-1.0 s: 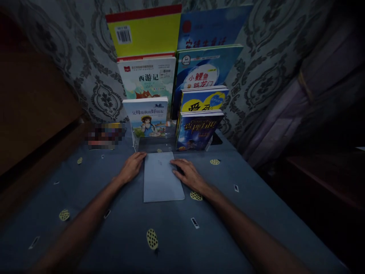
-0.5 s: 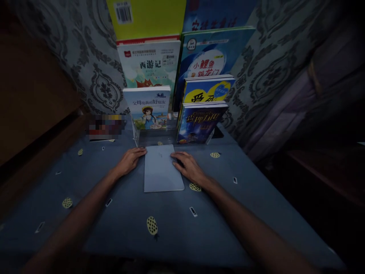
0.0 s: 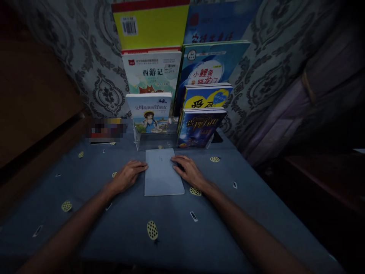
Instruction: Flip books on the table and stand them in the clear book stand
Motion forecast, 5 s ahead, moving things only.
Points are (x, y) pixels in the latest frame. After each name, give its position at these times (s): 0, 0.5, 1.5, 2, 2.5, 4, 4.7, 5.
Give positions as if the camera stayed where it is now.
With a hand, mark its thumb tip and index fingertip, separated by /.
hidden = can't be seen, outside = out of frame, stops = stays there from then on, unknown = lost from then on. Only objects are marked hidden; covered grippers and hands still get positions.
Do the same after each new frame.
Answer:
plain gray-blue notebook: (163, 171) (163, 171) (162, 171) (163, 172) (165, 150) (160, 171) stops
left hand: (140, 170)/(150, 169) (140, 187)/(152, 187) (146, 168)/(150, 162) (149, 160)/(149, 154) (147, 152)/(150, 147) (148, 166)/(153, 164) (151, 160)/(152, 152) (149, 160)/(151, 152)
right hand: (174, 166)/(169, 160) (174, 167)/(169, 160) (173, 169)/(168, 162) (173, 169)/(168, 161) (182, 155)/(175, 152) (170, 171)/(165, 167) (161, 167)/(155, 163) (153, 162)/(147, 154)

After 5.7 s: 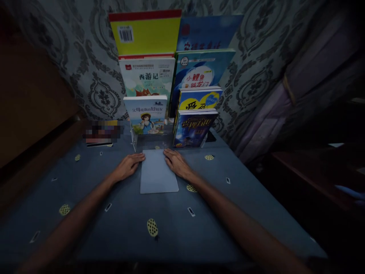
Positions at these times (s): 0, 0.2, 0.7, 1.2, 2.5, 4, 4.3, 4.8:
plain gray-blue notebook: (158, 170) (158, 170) (158, 171) (158, 171) (163, 227) (160, 176) stops
left hand: (138, 163)/(147, 160) (134, 175)/(146, 172) (142, 192)/(155, 189) (168, 161)/(174, 157) (146, 262)/(160, 239) (148, 165)/(153, 157) (148, 164)/(153, 158) (167, 164)/(173, 158)
right hand: (166, 159)/(162, 153) (166, 159)/(161, 153) (167, 157)/(162, 151) (171, 147)/(166, 144) (195, 271)/(172, 213) (159, 170)/(154, 161) (171, 163)/(168, 155) (176, 156)/(170, 150)

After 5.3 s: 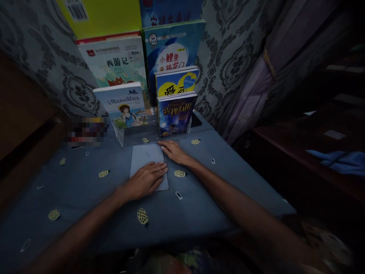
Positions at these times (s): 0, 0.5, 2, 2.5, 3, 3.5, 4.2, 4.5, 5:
plain gray-blue notebook: (148, 166) (139, 163) (137, 160) (145, 167) (145, 165) (145, 164) (146, 168) (145, 167) (136, 150)
left hand: (163, 178)/(169, 170) (159, 170)/(158, 165) (148, 161)/(151, 155) (140, 161)/(136, 161) (157, 190)/(160, 181) (157, 187)/(159, 183) (141, 162)/(135, 148) (134, 155)/(137, 152) (121, 153)/(124, 148)
right hand: (162, 147)/(157, 143) (163, 144)/(160, 149) (158, 160)/(155, 163) (159, 153)/(155, 153) (157, 159)/(154, 151) (156, 172)/(154, 154) (152, 189)/(154, 160) (157, 177)/(155, 158) (156, 151)/(149, 149)

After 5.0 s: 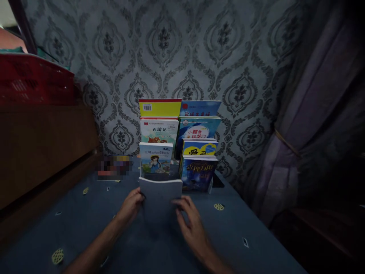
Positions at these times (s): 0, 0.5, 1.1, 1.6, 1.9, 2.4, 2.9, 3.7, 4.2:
plain gray-blue notebook: (160, 200) (161, 154) (160, 152) (158, 163) stops
black book with colorful pictures and red stripes: (112, 169) (112, 169) (112, 169) (112, 169) (112, 169) (112, 169) (112, 169) (114, 167) (109, 190)
left hand: (147, 200)/(150, 195) (144, 157)/(152, 151) (144, 154)/(144, 149) (145, 153)/(145, 146) (144, 153)/(144, 146) (143, 153)/(146, 149) (133, 153)/(135, 150) (121, 174)/(117, 168) (108, 204)/(108, 193)
right hand: (179, 208)/(172, 202) (171, 167)/(165, 164) (169, 160)/(164, 159) (166, 162)/(164, 160) (165, 164)/(163, 162) (164, 165)/(163, 165) (163, 166)/(164, 166) (161, 166)/(161, 167) (146, 188)/(146, 185)

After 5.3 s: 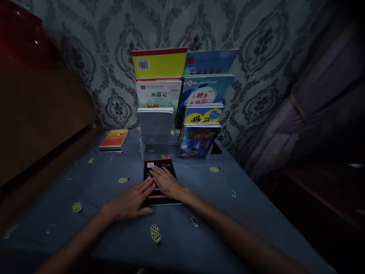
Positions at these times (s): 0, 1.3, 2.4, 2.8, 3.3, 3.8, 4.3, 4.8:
left hand: (151, 209)/(157, 185) (163, 166)/(167, 161) (168, 181)/(174, 175) (157, 169)/(157, 162) (158, 170)/(159, 162) (164, 169)/(167, 161) (167, 170)/(170, 162) (170, 175)/(175, 170)
right hand: (155, 180)/(148, 173) (174, 163)/(169, 155) (173, 166)/(167, 161) (166, 173)/(165, 162) (166, 173)/(165, 163) (169, 172)/(168, 162) (173, 170)/(170, 161) (177, 171)/(172, 165)

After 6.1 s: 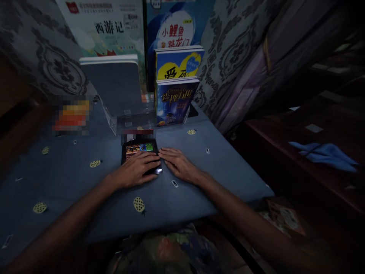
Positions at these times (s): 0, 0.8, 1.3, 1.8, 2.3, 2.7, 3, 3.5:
left hand: (157, 175)/(161, 164) (158, 173)/(159, 167) (144, 160)/(147, 155) (125, 149)/(127, 143) (125, 164)/(129, 157) (124, 189)/(130, 182) stops
right hand: (165, 163)/(155, 155) (166, 170)/(157, 168) (162, 176)/(158, 171) (164, 168)/(160, 166) (154, 172)/(149, 169) (139, 182)/(130, 178) (133, 179)/(122, 179) (126, 149)/(118, 147)

